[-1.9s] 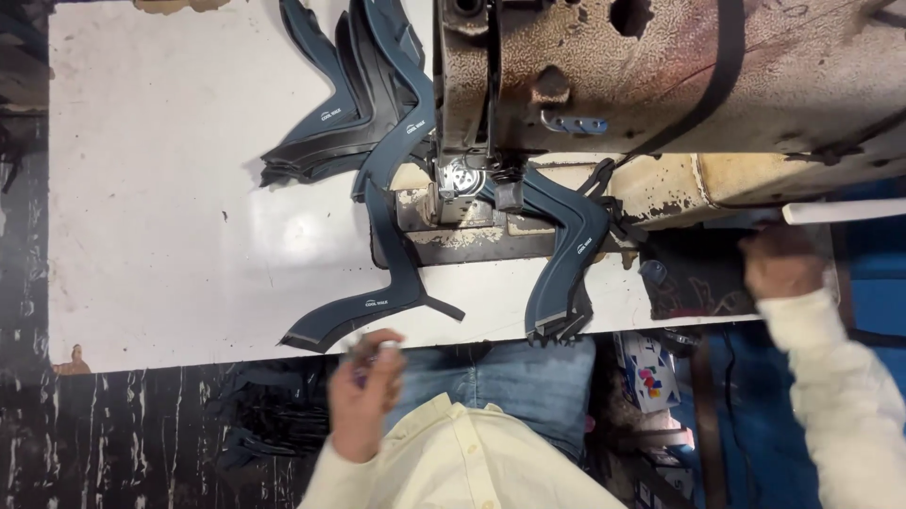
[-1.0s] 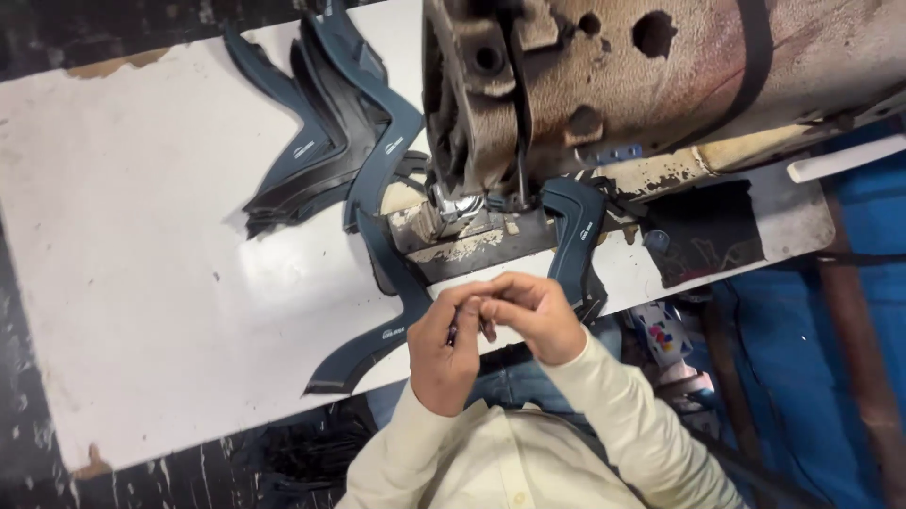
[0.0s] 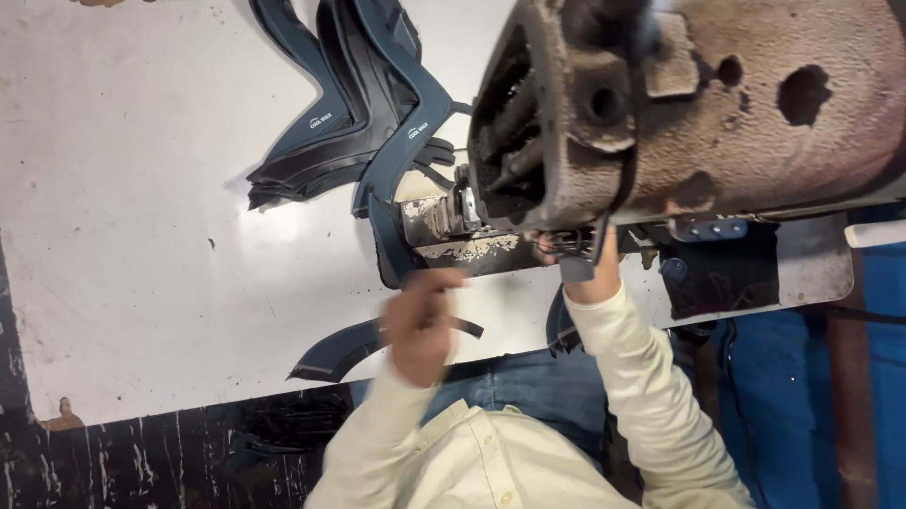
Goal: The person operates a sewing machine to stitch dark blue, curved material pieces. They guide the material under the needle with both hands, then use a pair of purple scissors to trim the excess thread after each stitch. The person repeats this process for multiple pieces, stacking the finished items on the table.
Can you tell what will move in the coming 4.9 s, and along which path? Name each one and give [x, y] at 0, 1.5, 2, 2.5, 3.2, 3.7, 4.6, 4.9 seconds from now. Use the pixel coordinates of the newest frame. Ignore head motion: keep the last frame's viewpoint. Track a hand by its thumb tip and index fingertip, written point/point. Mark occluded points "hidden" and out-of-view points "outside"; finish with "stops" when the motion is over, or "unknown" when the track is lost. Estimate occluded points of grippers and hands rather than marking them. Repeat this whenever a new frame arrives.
purple thread scissors: hidden [517, 455] [594, 432] [750, 282] [724, 244] stops
dark blue curved material piece: [401, 276] [401, 276] [401, 276] [417, 297] [420, 298] [426, 299] [421, 294] [408, 312]
left hand: [443, 292]/[459, 281] [569, 445]/[567, 421] [609, 426]/[630, 403] [453, 348]/[446, 343] [445, 316]/[409, 292] [442, 309]/[411, 289] [434, 290]/[412, 280] [419, 311]/[408, 308]
right hand: [549, 244]/[539, 240] [681, 411]/[670, 428] [598, 425]/[581, 395] [733, 268]/[746, 261] [603, 274]/[599, 257] [559, 224]/[556, 224] [612, 261]/[606, 242] [617, 269]/[627, 248]

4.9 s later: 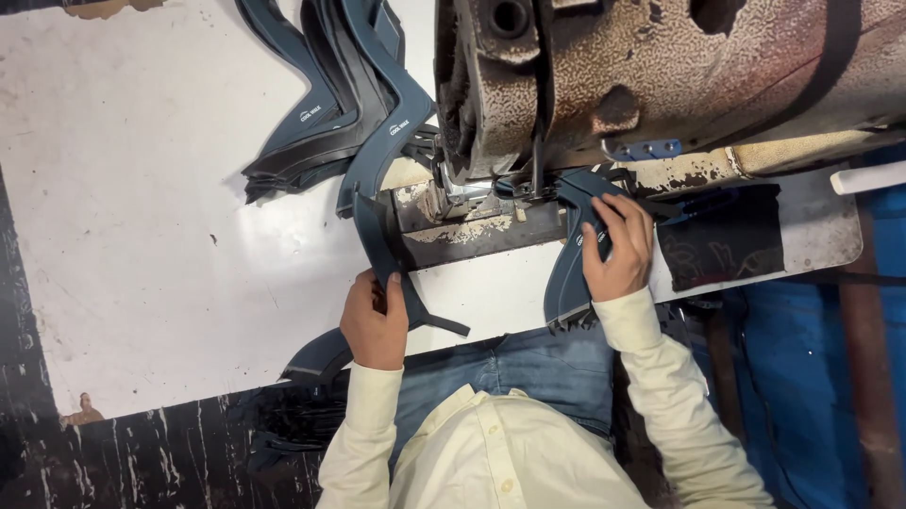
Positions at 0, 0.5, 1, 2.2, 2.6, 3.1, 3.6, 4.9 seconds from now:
dark blue curved material piece: [402, 300] [413, 312] [431, 256] [469, 238] [465, 242] [464, 242] [459, 229] [453, 201]
left hand: [395, 277]/[385, 275] [405, 290]/[386, 273] [411, 210]/[391, 173] [452, 199]/[429, 152] [451, 233]/[420, 176] [451, 240]/[423, 179] [444, 225]/[421, 167] [436, 189]/[423, 128]
right hand: [584, 228]/[592, 205] [505, 267]/[498, 238] [494, 226]/[476, 222] [486, 187]/[495, 180] [480, 191]/[492, 185] [479, 188]/[497, 186] [495, 185]/[508, 172] [473, 201]/[475, 187]

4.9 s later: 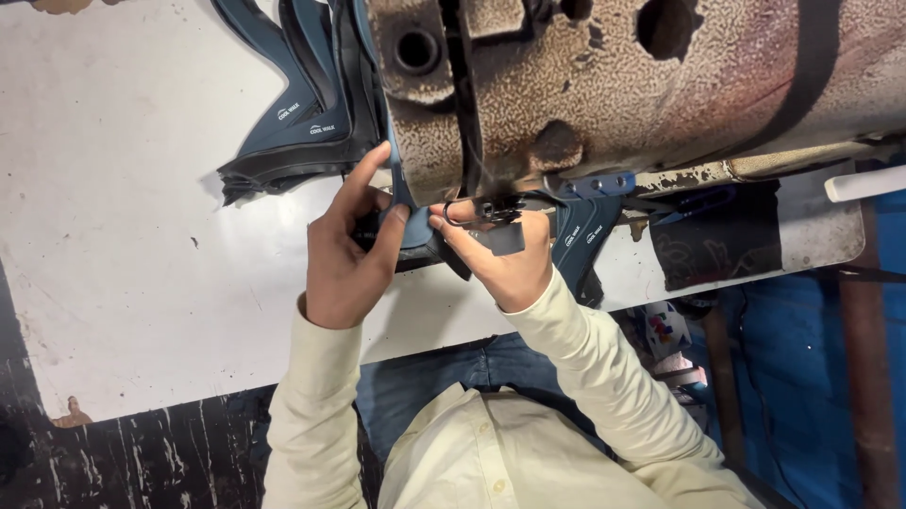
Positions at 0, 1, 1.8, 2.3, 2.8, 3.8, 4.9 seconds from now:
dark blue curved material piece: [416, 229] [405, 215] [378, 164] [390, 188] [385, 179] [429, 239] [438, 223]
dark blue curved material piece: [589, 216] [589, 216] [589, 216] [589, 216] [589, 216] [589, 216] [576, 262]
left hand: [401, 213]/[383, 147] [406, 199]/[401, 163] [400, 180]/[401, 157] [411, 203]/[411, 154] [416, 187]/[411, 165] [434, 267]/[395, 222] [397, 208]/[401, 179]
right hand: [442, 225]/[444, 210] [483, 226]/[484, 206] [822, 213]/[839, 182] [831, 215]/[865, 177] [681, 271]/[722, 227] [445, 222]/[446, 212] [546, 204]/[555, 188]

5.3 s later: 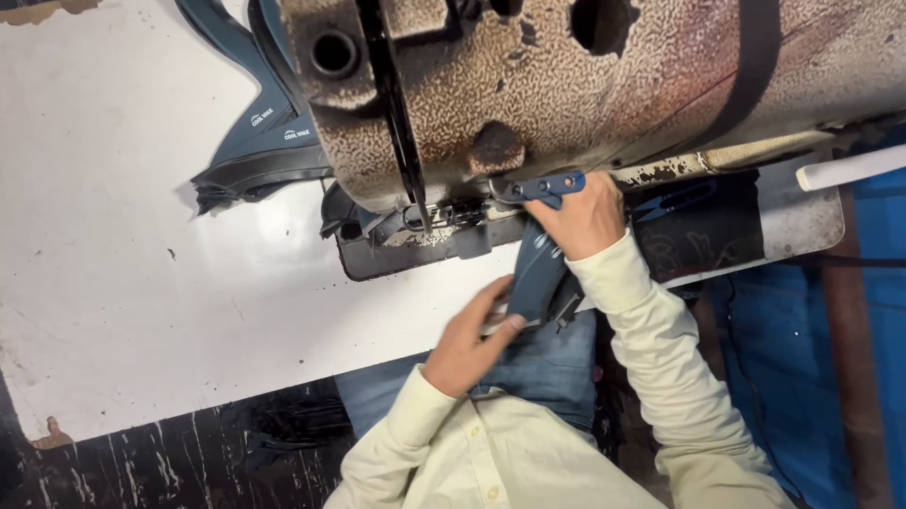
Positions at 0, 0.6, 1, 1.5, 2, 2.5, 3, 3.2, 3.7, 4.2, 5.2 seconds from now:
dark blue curved material piece: [545, 247] [413, 299] [409, 286] [415, 304] [387, 268] [362, 222] [312, 151] [303, 153] [315, 159] [324, 182] [384, 259]
left hand: [506, 313]/[494, 275] [402, 293]/[373, 245] [388, 251]/[367, 212] [408, 289]/[359, 237] [378, 262]/[346, 204] [365, 184]/[332, 121] [384, 205]/[373, 175] [376, 203]/[364, 176] [373, 205]/[365, 175] [373, 198]/[378, 154] [378, 236]/[362, 200]
right hand: [529, 201]/[541, 190] [445, 278]/[443, 246] [415, 240]/[415, 223] [414, 231]/[414, 221] [416, 229]/[412, 220] [411, 223]/[411, 213] [531, 212]/[542, 202] [745, 218]/[762, 179] [803, 209]/[824, 166] [722, 250]/[754, 188] [404, 234]/[407, 218]

